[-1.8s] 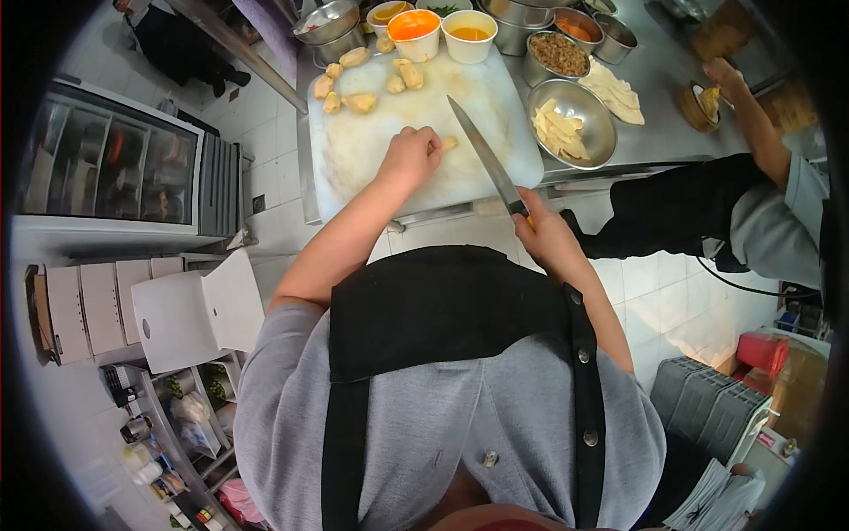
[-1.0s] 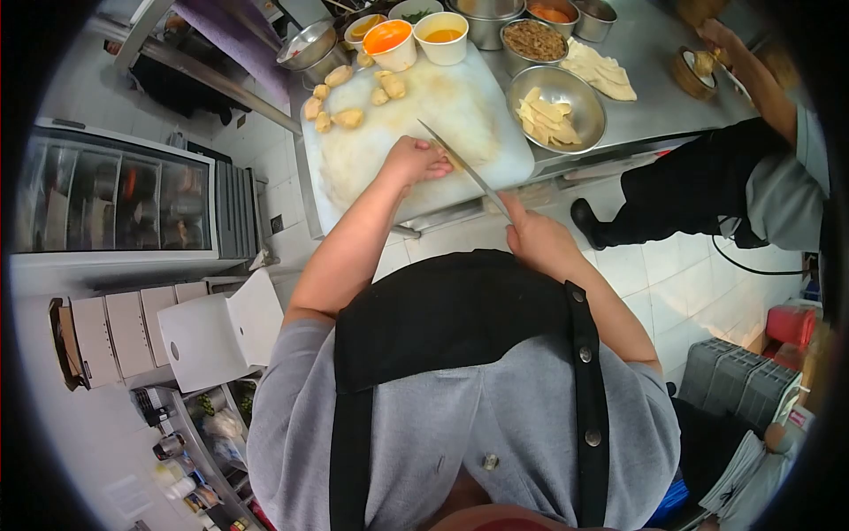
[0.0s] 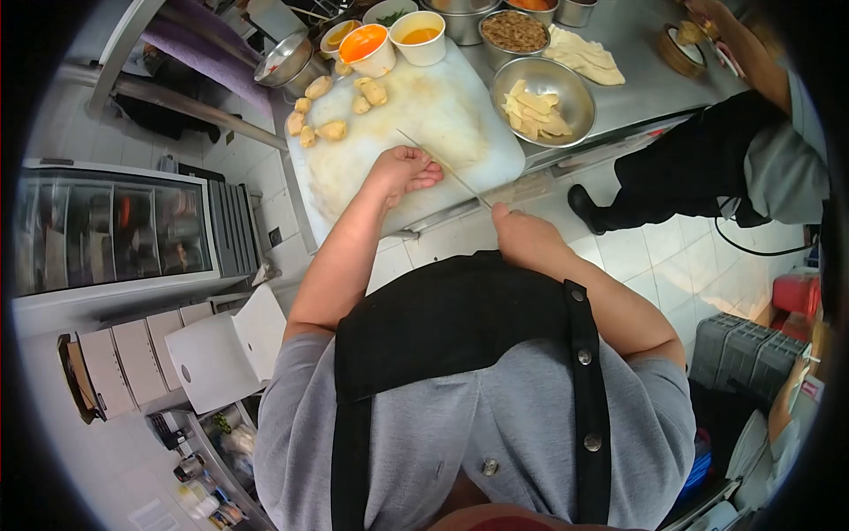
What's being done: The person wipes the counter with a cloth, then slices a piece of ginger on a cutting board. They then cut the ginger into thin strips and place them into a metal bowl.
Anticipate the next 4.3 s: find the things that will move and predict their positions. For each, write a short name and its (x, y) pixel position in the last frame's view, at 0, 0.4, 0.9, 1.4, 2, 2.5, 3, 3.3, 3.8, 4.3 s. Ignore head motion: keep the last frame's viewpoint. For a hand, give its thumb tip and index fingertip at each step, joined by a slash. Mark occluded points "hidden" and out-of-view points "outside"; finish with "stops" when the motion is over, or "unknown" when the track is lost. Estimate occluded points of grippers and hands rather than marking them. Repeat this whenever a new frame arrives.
large knife with yellow handle: (460, 179) (446, 167) (458, 175) (463, 183) (448, 170) (450, 159) (457, 176) (455, 173) (460, 177) (450, 169)
right hand: (512, 240)/(508, 224) (490, 220)/(488, 207) (507, 228)/(506, 217) (515, 238)/(517, 226) (504, 217)/(499, 210) (493, 199)/(492, 190) (512, 228)/(510, 216) (509, 221)/(504, 210) (516, 231)/(514, 218) (507, 220)/(502, 205)

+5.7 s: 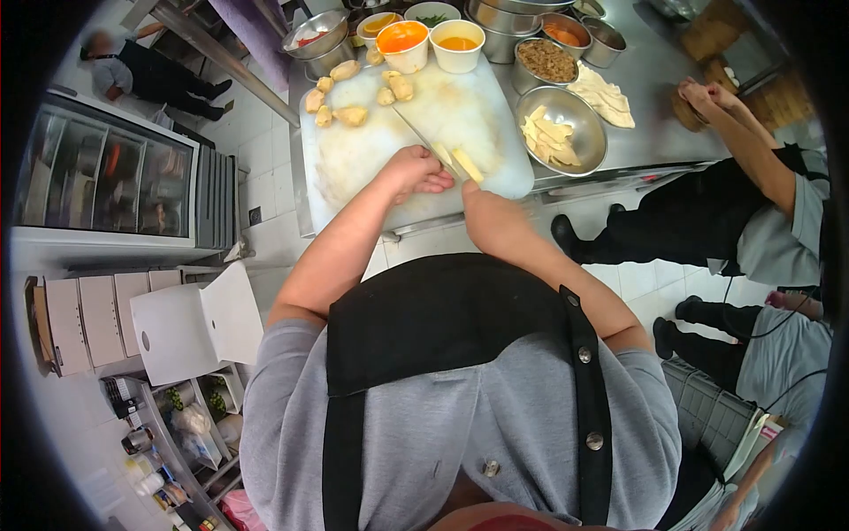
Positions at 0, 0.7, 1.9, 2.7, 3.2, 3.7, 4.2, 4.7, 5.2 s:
large knife with yellow handle: (442, 157) (483, 160) (601, 198) (540, 212) (526, 218) stops
ginger slice: (468, 166) hidden (528, 120) (469, 152) (472, 164) (472, 164) (472, 164) (472, 164) (478, 170)
ginger slice: hidden hidden (513, 112) (493, 122) (481, 129) (558, 114) (558, 106) (439, 131) (429, 133)
left hand: (443, 164)/(443, 165) (461, 134)/(470, 123) (534, 123)/(533, 114) (477, 144)/(466, 142) (482, 123)/(493, 121) (558, 109)/(556, 107) (551, 95)/(542, 92) (424, 128)/(418, 124) (472, 171)/(470, 164)
right hand: (477, 207)/(477, 202) (498, 203)/(491, 191) (593, 242)/(587, 235) (550, 261)/(546, 261) (532, 261)/(533, 261) (531, 264)/(534, 264) (536, 263)/(536, 256) (533, 265)/(540, 227) (530, 268)/(537, 233)

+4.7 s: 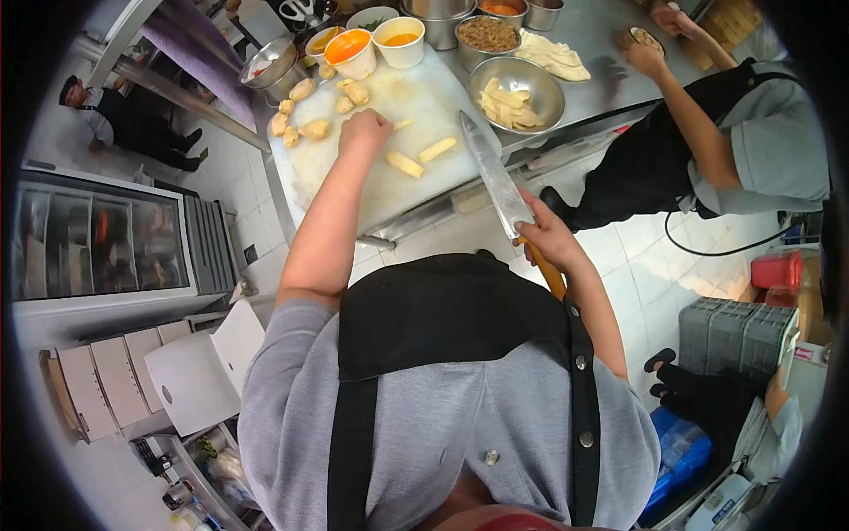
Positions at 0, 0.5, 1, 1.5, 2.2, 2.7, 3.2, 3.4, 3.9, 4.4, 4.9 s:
large knife with yellow handle: (501, 189) (501, 191) (499, 190) (497, 191) (500, 184) (495, 178) (488, 177) (487, 178) (477, 175) (461, 173) (489, 173)
ginger slice: (438, 149) (445, 151) (454, 150) (456, 154) (458, 155) (457, 156) (456, 154) (452, 152) (441, 148) (442, 152) (443, 155)
left hand: (385, 125)/(379, 123) (439, 153)/(435, 147) (452, 125)/(455, 123) (450, 168)/(450, 140) (465, 186)/(450, 142) stops
right hand: (519, 228)/(518, 191) (516, 231)/(516, 196) (514, 227)/(516, 189) (515, 225)/(510, 189) (524, 222)/(515, 181) (515, 212)/(509, 174) (508, 210)/(501, 171) (506, 205)/(498, 166) (520, 233)/(496, 178) (512, 238)/(485, 186) (514, 215)/(505, 171)

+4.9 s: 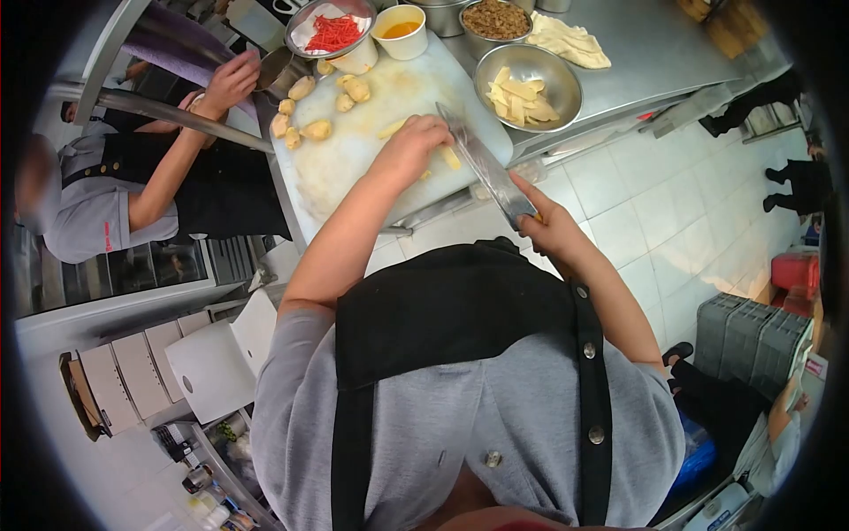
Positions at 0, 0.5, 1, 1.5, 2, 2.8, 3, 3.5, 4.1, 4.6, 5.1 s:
large knife with yellow handle: (496, 178) (491, 178) (494, 178) (491, 176) (489, 184) (498, 167) (539, 123) (593, 137) (590, 142) (590, 146) (618, 125)
ginger slice: (450, 155) (454, 159) (453, 157) (454, 159) (453, 159) (454, 120) (502, 89) (536, 90) (534, 104) (528, 97) (523, 91)
left hand: (438, 146)/(448, 142) (463, 188)/(445, 146) (463, 190)/(447, 147) (463, 192)/(447, 146) (462, 192)/(446, 147) (463, 145)/(447, 107) (500, 102)/(495, 66) (521, 86)/(534, 81) (528, 102)/(541, 99) (548, 118)/(553, 110) (511, 104)/(516, 96)
right hand: (523, 224)/(515, 175) (514, 212)/(507, 172) (519, 213)/(511, 172) (513, 211)/(505, 170) (513, 218)/(505, 177) (527, 210)/(515, 161) (575, 188)/(556, 137) (632, 193)/(619, 158) (629, 189)/(616, 159) (629, 193)/(615, 163) (631, 185)/(638, 161)

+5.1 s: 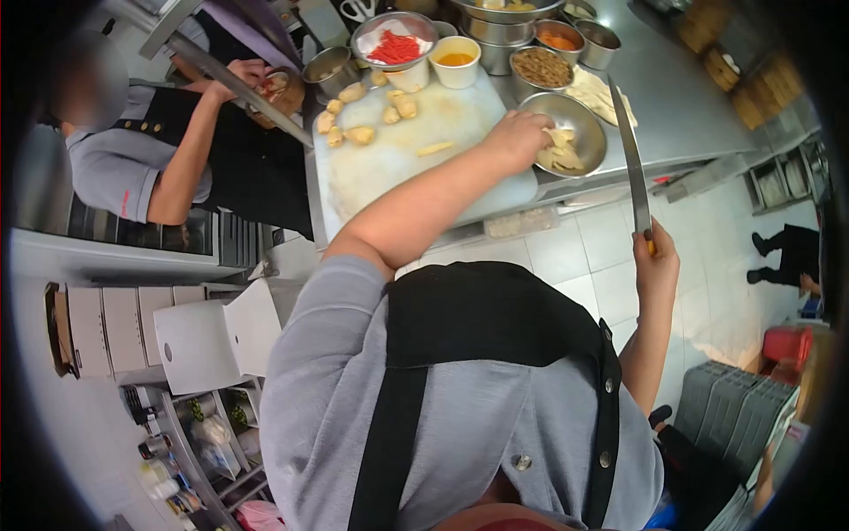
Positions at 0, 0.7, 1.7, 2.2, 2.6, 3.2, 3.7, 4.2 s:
large knife with yellow handle: (635, 179) (554, 176) (580, 199) (532, 223) (525, 227) (522, 229) (520, 224) (517, 223)
ginger slice: (435, 147) (452, 156) (504, 148) (487, 175) (487, 180) stops
left hand: (544, 147)/(549, 140) (444, 153)/(442, 143) (506, 145)/(508, 145) (479, 184)/(480, 153) (484, 209)/(484, 170) stops
right hand: (639, 236)/(648, 214) (565, 224)/(560, 216) (585, 246)/(581, 232) (551, 272)/(550, 235) (542, 273)/(541, 237) (538, 275)/(540, 237) (534, 264)/(536, 227) (534, 265)/(535, 226)

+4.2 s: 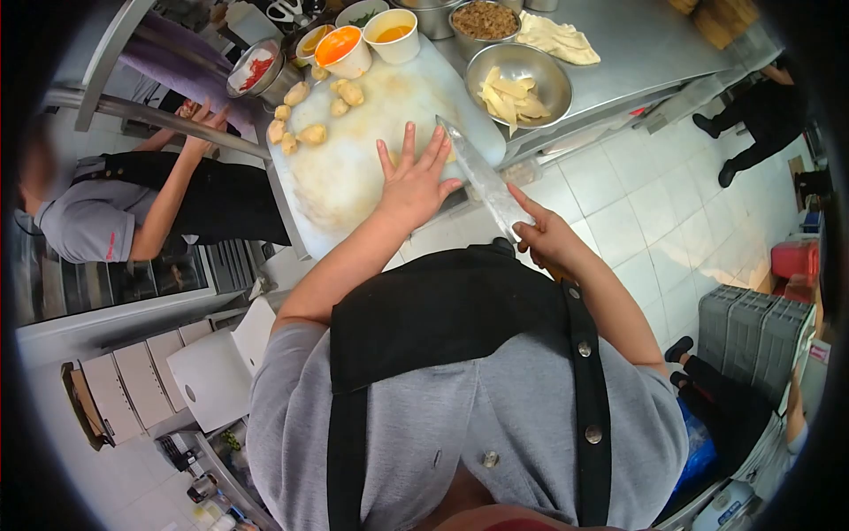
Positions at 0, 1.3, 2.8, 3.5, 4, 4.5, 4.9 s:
large knife with yellow handle: (491, 187) (484, 185) (537, 190) (522, 199) (501, 192) (475, 165) (478, 168)
ginger slice: (448, 151) (439, 139) hidden (517, 120) hidden hidden hidden
left hand: (456, 182)/(445, 139) (444, 157)/(438, 108) (485, 158)/(494, 152) (517, 136)/(523, 125) (502, 70)/(500, 51) (398, 177)/(398, 160) (399, 165)/(394, 158)
right hand: (517, 227)/(510, 186) (509, 212)/(497, 172) (574, 233)/(555, 202) (566, 249)/(550, 217) (552, 238)/(537, 209) (516, 212)/(521, 204) (512, 209)/(520, 202)

